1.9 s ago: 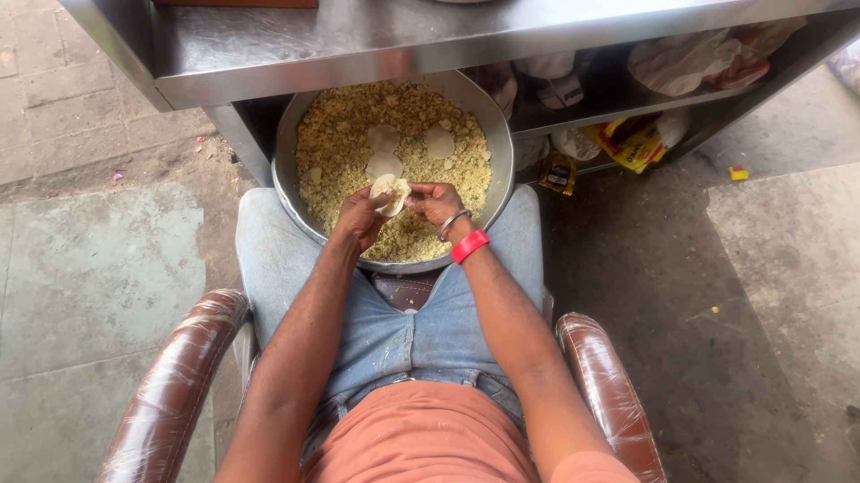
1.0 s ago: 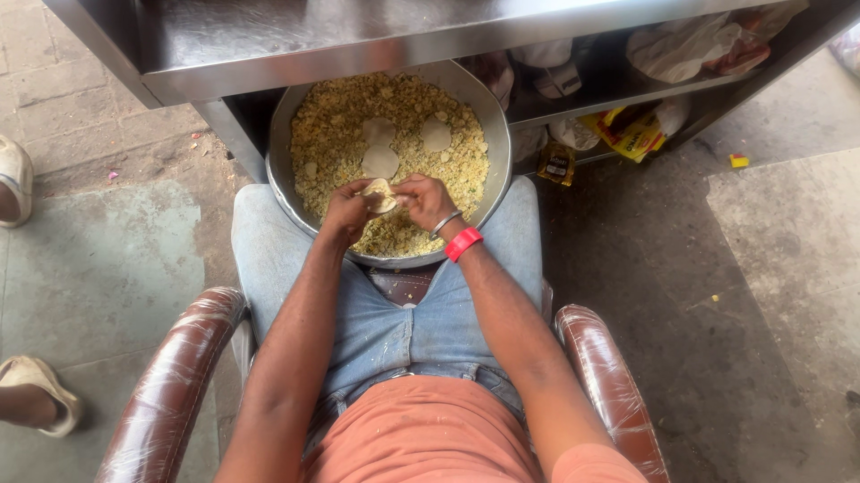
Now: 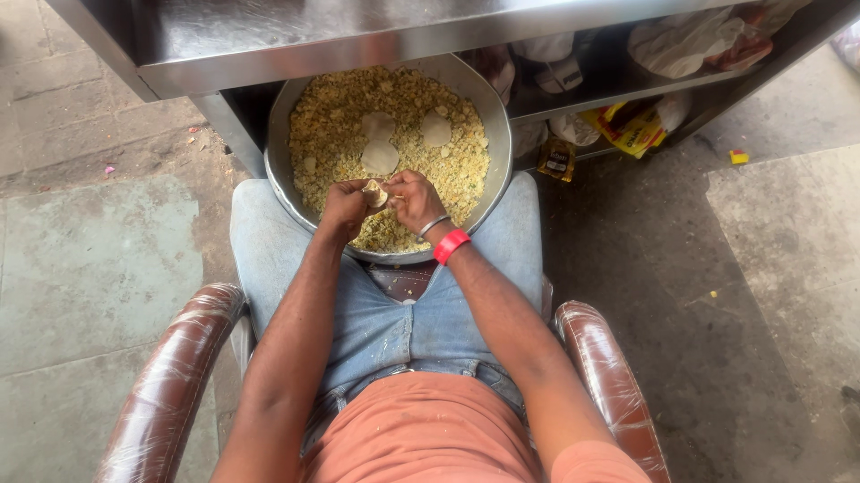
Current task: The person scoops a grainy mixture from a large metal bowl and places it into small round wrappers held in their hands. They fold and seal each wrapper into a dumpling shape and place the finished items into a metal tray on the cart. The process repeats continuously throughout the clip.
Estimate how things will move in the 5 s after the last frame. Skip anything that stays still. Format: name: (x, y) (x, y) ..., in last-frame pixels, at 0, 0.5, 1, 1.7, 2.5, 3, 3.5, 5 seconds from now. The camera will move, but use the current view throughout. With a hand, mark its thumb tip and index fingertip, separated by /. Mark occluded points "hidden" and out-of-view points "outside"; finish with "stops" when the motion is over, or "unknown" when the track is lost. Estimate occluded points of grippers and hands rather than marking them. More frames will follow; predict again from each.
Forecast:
round dumpling wrapper: (375, 195) (390, 200) (387, 200) (384, 197) (392, 186) (396, 191) (392, 187) hidden
left hand: (375, 194)/(381, 185) (385, 202)/(392, 184) (390, 205)/(391, 196) (381, 203)/(377, 185) (396, 197)/(393, 185) stops
right hand: (392, 197)/(384, 191) (405, 195)/(398, 193) (398, 197)/(389, 198) (399, 199)/(387, 202) (397, 184)/(395, 178) (400, 185)/(400, 180) (399, 180)/(406, 175) (439, 152)/(436, 162)

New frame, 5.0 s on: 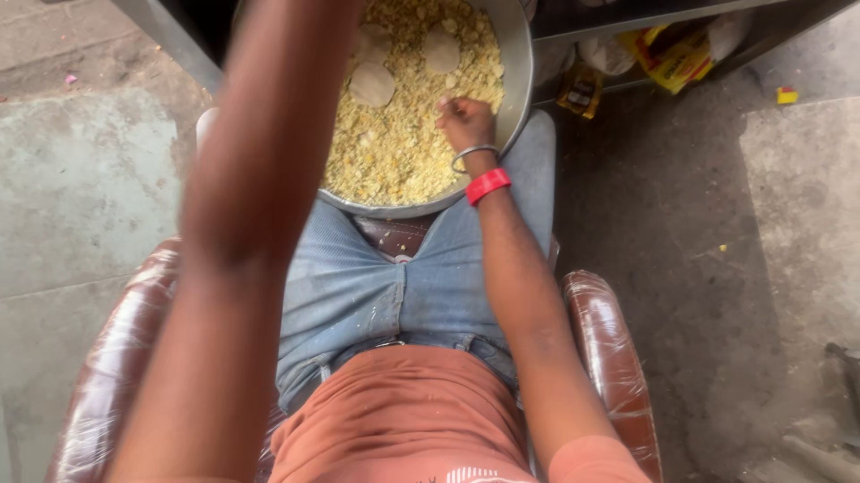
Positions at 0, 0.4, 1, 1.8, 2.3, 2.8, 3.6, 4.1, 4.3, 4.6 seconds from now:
round dumpling wrapper: (371, 85) (371, 85) (355, 91) (377, 138) (375, 118) (374, 125) (372, 134) (387, 122) (380, 120) (392, 121)
right hand: (440, 90)/(435, 102) (442, 102)/(445, 113) (382, 199)/(380, 191) (394, 131)/(374, 119) (399, 119)/(397, 105) (388, 129)/(390, 118) (384, 137)/(383, 130) (393, 128)/(390, 124) (393, 133)/(377, 121) (387, 126)/(383, 114)

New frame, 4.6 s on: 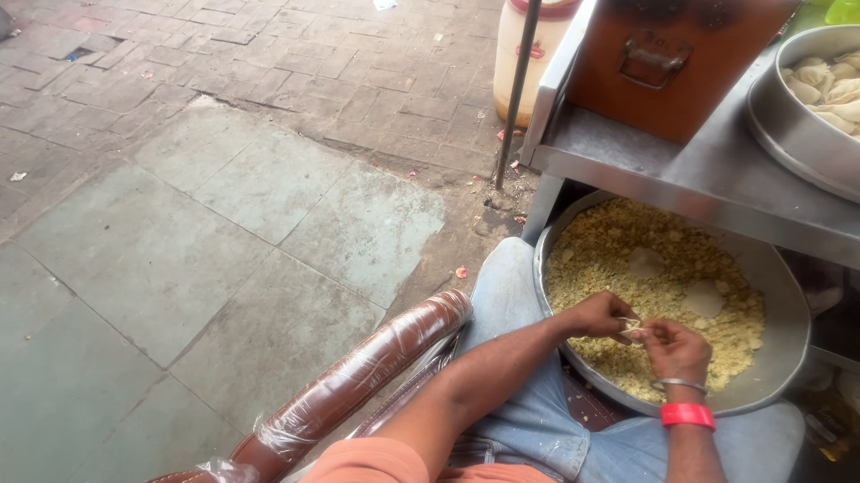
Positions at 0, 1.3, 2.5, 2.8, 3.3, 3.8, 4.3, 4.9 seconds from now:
round dumpling wrapper: (633, 330) (628, 324) (639, 315) (639, 325) (639, 321) (635, 341) (640, 331) (662, 371)
left hand: (634, 329)/(641, 322) (635, 331)/(631, 311) (647, 324)/(642, 323) (642, 332)/(645, 330) (641, 336)/(638, 305) (632, 347)/(653, 309) (633, 349)/(643, 312) (667, 357)/(685, 365)
right hand: (643, 332)/(645, 322) (638, 331)/(634, 326) (645, 320)/(649, 313) (647, 325)/(655, 315) (648, 323)/(653, 318) (644, 339)/(647, 331) (655, 321)/(654, 322) (684, 341)/(697, 345)

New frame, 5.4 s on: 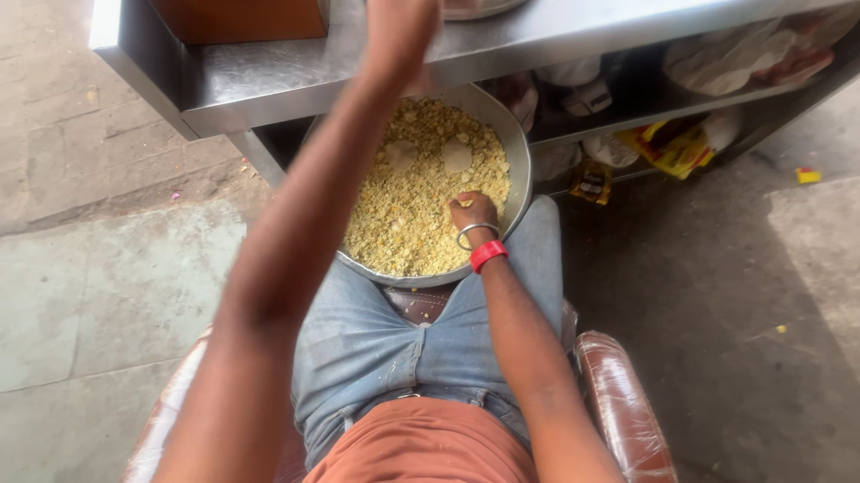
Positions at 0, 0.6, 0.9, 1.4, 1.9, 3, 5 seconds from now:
round dumpling wrapper: (457, 157) (456, 156) (441, 156) (397, 214) (394, 202) (405, 212) (392, 205)
left hand: outside (459, 156)/(460, 155) (433, 133)/(436, 136) (391, 209)/(382, 206) (384, 196)/(386, 195) (399, 209)/(403, 208) (387, 207)/(396, 202)
right hand: (448, 201)/(457, 200) (450, 198)/(457, 197) (446, 215)/(447, 218) (429, 261)/(426, 253) (434, 194)/(434, 182) (408, 205)/(402, 196) (395, 203)/(400, 194)

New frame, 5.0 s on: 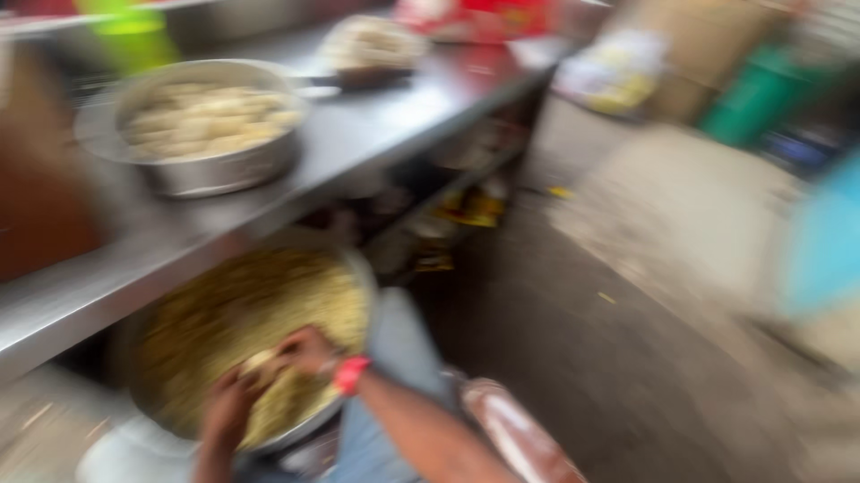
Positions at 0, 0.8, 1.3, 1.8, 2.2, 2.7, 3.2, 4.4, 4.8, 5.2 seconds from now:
round dumpling wrapper: (261, 365) (265, 365) (263, 359) (266, 369) (263, 370) (267, 374) (267, 379) (269, 384) (279, 388) (266, 378)
left hand: (254, 370)/(263, 361) (262, 359)/(269, 351) (262, 353)/(266, 343) (269, 363)/(270, 352) (259, 363)/(263, 350) (270, 372)/(270, 360) (265, 377)/(266, 363) (267, 389)/(273, 374) (279, 390)/(276, 367) (261, 382)/(266, 362)
right hand: (262, 363)/(264, 352) (271, 352)/(270, 347) (272, 347)/(273, 342) (273, 359)/(274, 353) (273, 355)/(267, 351) (277, 364)/(274, 358) (282, 369)/(267, 368) (284, 376)/(278, 380) (286, 377)/(281, 381) (283, 373)/(273, 379)

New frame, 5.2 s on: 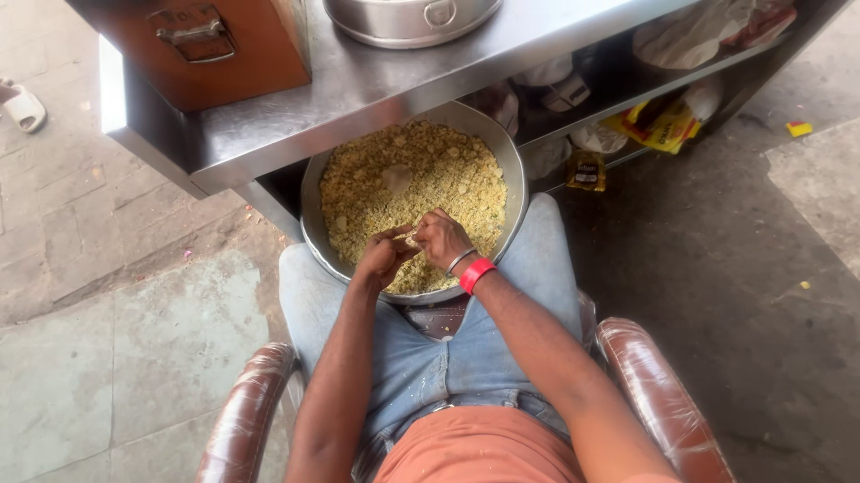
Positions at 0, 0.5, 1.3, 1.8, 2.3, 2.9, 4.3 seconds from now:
left hand: (406, 241)/(412, 225) (421, 251)/(408, 227) (425, 237)/(425, 237) (421, 236)/(413, 226) (420, 246)/(421, 236) (422, 242)/(412, 235) outside
right hand: (425, 239)/(416, 242) (424, 240)/(419, 241) (424, 226)/(423, 221) (422, 224)/(422, 219) (423, 236)/(422, 227) (420, 230)/(421, 222) (439, 202)/(441, 215)

